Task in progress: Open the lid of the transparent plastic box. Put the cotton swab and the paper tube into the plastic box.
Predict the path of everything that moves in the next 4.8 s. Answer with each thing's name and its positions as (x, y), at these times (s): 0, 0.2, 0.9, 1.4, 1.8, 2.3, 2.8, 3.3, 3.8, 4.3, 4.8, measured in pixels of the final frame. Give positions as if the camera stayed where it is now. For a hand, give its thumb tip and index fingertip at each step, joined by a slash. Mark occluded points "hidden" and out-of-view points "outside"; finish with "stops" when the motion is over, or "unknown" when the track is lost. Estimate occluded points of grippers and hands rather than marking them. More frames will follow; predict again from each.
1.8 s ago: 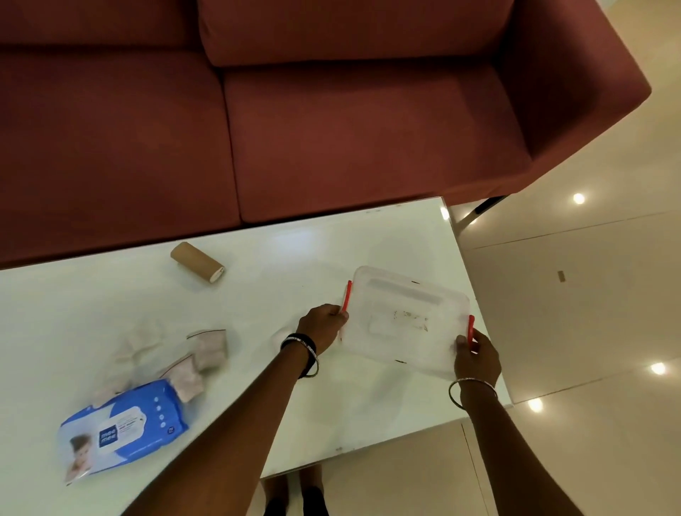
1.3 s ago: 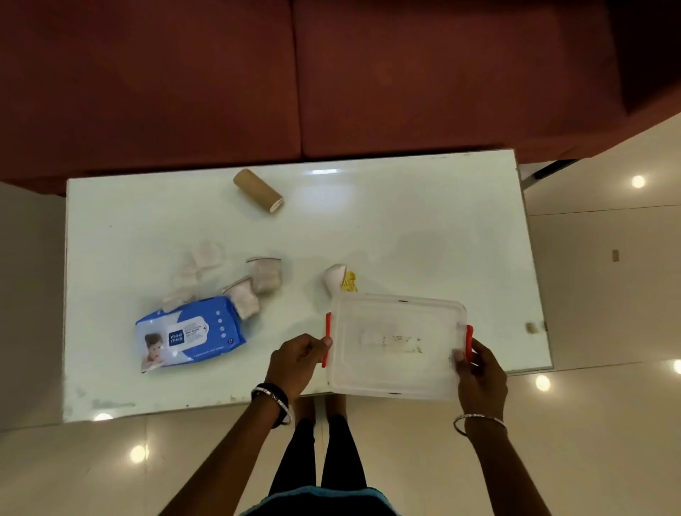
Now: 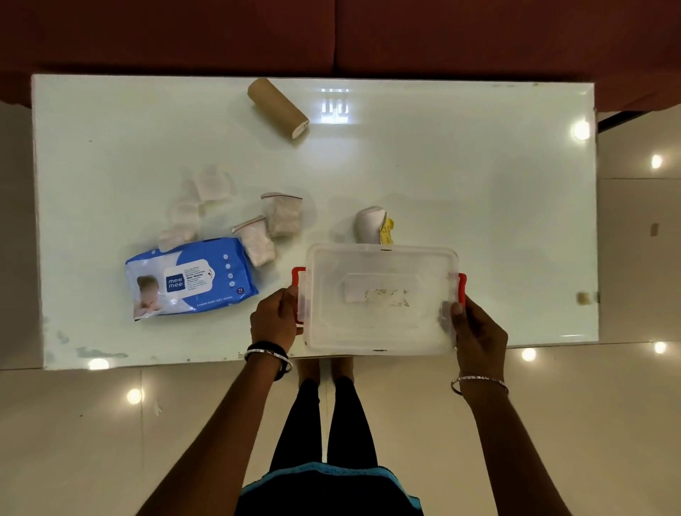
clear plastic lid: (382, 298) (379, 298) (385, 301) (391, 300) (386, 301) (522, 320) (549, 231) (495, 235) (496, 225) stops
white cotton roll with yellow label: (372, 226) (372, 226) (372, 226) (372, 226) (372, 226) (372, 226) (372, 226) (372, 226) (372, 226) (368, 213) (362, 280)
left hand: (287, 287)/(296, 294) (293, 292)/(304, 298) (297, 289)/(310, 291) (300, 288)/(312, 300) (298, 290)/(308, 295) (293, 292)/(302, 291) (292, 295)/(306, 295) (291, 294)/(301, 295) (282, 287)/(285, 288) (248, 261)/(246, 261) (262, 235)/(237, 237)
right hand: (452, 305)/(458, 290) (457, 303)/(458, 289) (378, 281)/(374, 266) (293, 321)/(308, 276) (291, 324)/(305, 271) (535, 384)/(568, 320) (562, 292)/(590, 285) (494, 305)/(497, 301) (440, 222)/(437, 213) (356, 223)/(374, 199) (352, 285)/(377, 257)

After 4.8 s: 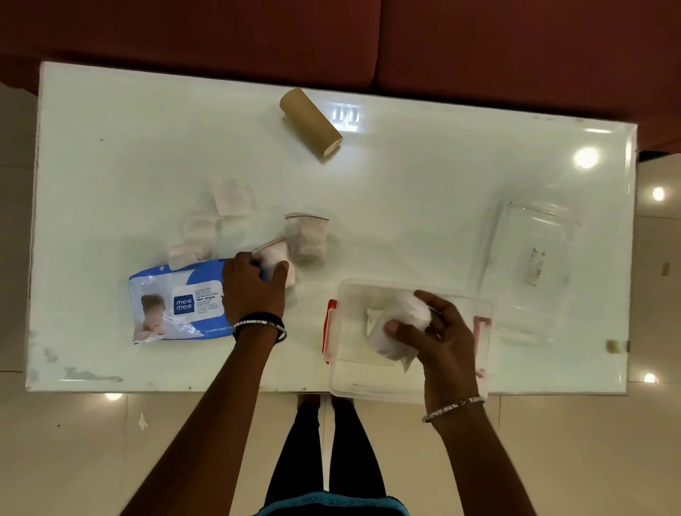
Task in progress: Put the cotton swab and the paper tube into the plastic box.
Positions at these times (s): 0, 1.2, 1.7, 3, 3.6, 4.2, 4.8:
white cotton roll with yellow label: (399, 325) (360, 306) stops
small zip bag of cotton: (276, 259) (357, 338) (408, 324) (393, 307) stops
small zip bag of cotton: (306, 236) (306, 236) (306, 236) (301, 231) (273, 224) (300, 245) (327, 311)
brown paper tube: (311, 122) (311, 122) (311, 122) (311, 122) (309, 119) (429, 247) (375, 351)
left hand: (286, 260)/(257, 260) (342, 313)/(342, 311) (337, 312)/(329, 304) (313, 222)/(292, 231) (274, 214)/(270, 205) (301, 236)/(299, 221) (330, 296)/(327, 296)
right hand: (390, 331)/(414, 298) (385, 326)/(375, 320) (400, 318)/(423, 311) (401, 157)/(399, 160) (315, 144)/(327, 120) (451, 282)/(450, 257) (391, 346)/(405, 349)

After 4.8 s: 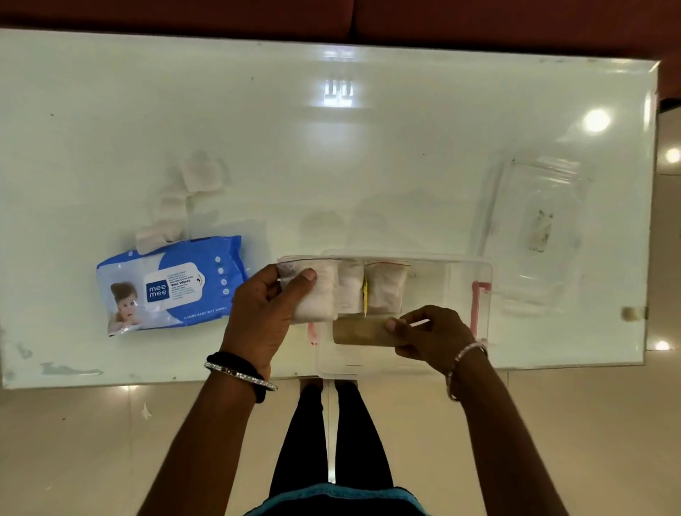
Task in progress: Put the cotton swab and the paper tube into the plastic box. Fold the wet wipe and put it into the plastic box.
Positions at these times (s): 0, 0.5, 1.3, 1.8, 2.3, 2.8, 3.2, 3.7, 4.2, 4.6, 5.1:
small zip bag of cotton: (310, 289) (311, 291) (435, 306) (425, 285) (433, 289) stops
white gauze-like wipe strip: (176, 205) (176, 205) (176, 205) (176, 205) (176, 205) (176, 205) (162, 208) (194, 230) (185, 235) (193, 249) (192, 197)
left hand: (311, 272)/(307, 272) (311, 274)/(304, 272) (366, 305)/(368, 295) (311, 296)/(306, 284) (177, 263)/(177, 257) (123, 229)/(121, 221) (177, 224)/(138, 219) (175, 221)/(164, 194) (181, 259)/(178, 243) (185, 272)/(182, 258) (161, 251)/(154, 235)
right hand: (384, 324)/(400, 327) (386, 301)/(394, 332) (434, 304)/(447, 308) (429, 290)/(462, 269) (283, 211)/(286, 215) (194, 196)/(193, 197) (185, 216)/(174, 207) (217, 199)/(207, 186) (260, 262)/(266, 245) (233, 275)/(259, 261) (210, 210)/(242, 188)

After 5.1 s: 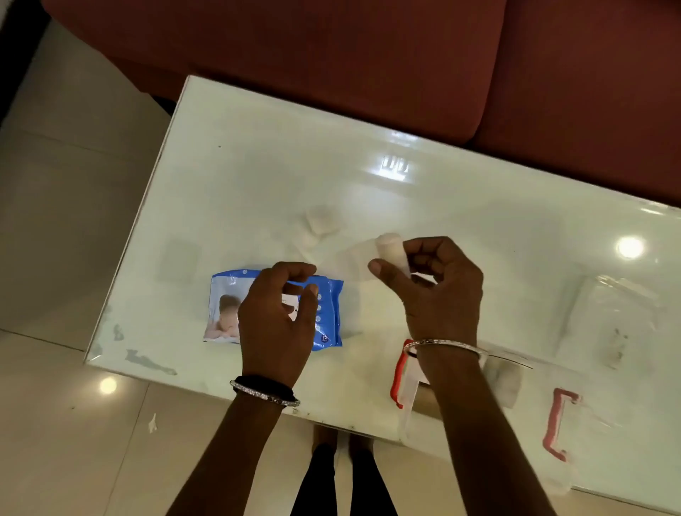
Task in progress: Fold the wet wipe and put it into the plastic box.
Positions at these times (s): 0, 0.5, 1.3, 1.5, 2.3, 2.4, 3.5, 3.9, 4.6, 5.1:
white gauze-like wipe strip: (387, 253) (574, 248) (523, 330) (488, 325) (463, 344) (460, 346) (446, 346) (440, 351) (446, 358) (448, 360)
left hand: (311, 282)/(310, 268) (534, 255)/(510, 187) (497, 319)/(472, 283) (461, 317)/(455, 294) (433, 340)/(429, 308) (437, 347)/(430, 309) (425, 354)/(419, 317) (425, 352)/(422, 319) (425, 339)/(419, 318) (425, 338)/(421, 321)
right hand: (372, 262)/(401, 250) (536, 277)/(524, 207) (507, 323)/(498, 290) (482, 324)/(480, 283) (467, 323)/(449, 297) (459, 324)/(442, 311) (447, 344)/(438, 319) (448, 335)/(434, 315) (443, 351)/(433, 328) (445, 349)/(434, 332)

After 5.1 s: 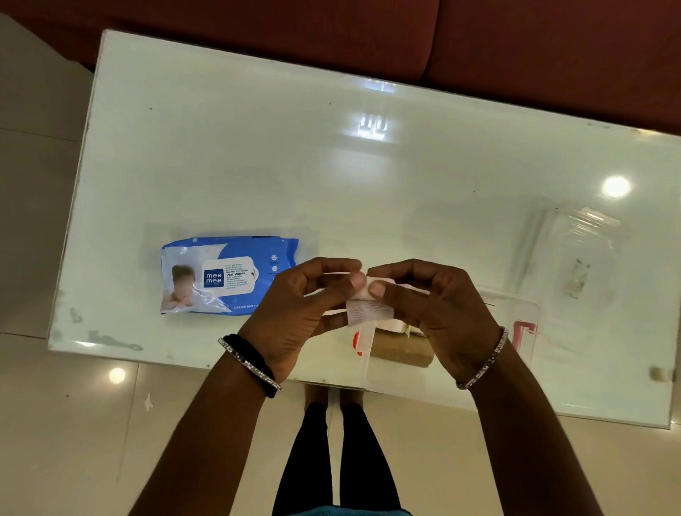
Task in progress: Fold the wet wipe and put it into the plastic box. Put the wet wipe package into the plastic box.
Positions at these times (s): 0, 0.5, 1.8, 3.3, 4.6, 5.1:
white gauze-like wipe strip: (369, 296) (367, 303) (458, 353) hidden hidden hidden
blue wet wipe package: (227, 275) (227, 275) (227, 275) (234, 277) (451, 339) (426, 323)
left hand: (358, 280)/(361, 266) (360, 276)/(364, 272) (381, 325)/(362, 315) (189, 275)/(186, 291) (443, 340)/(409, 311) (459, 359)/(471, 312)
right hand: (379, 289)/(372, 275) (373, 296)/(372, 276) (450, 356)/(461, 344) (263, 271)/(283, 269) (515, 353)/(525, 358) (494, 335)/(501, 332)

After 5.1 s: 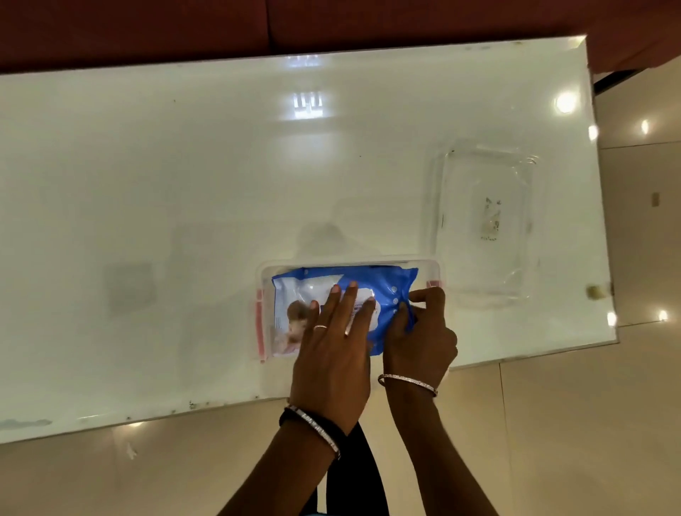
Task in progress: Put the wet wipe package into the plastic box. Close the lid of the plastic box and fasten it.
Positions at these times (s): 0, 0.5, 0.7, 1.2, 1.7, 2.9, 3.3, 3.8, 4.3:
clear plastic lid: (487, 221) (487, 221) (487, 221) (487, 221) (489, 232) (363, 325) (364, 320) stops
blue wet wipe package: (343, 310) (342, 311) (339, 310) (356, 313) (356, 313) (356, 313) (356, 313) (351, 307) (353, 306)
left hand: (371, 342)/(372, 290) (368, 335)/(365, 283) (369, 336)/(364, 278) (449, 158)/(461, 157) (514, 168)/(486, 135) (260, 323)/(244, 281) (264, 320)/(246, 280) (261, 319)/(263, 294) (265, 313)/(242, 309)
right hand: (408, 304)/(415, 299) (363, 329)/(383, 288) (365, 323)/(386, 280) (509, 301)/(521, 300) (495, 301)/(506, 302) (451, 311)/(469, 289) (449, 297)/(460, 289) (443, 302)/(453, 291) (445, 301)/(437, 293)

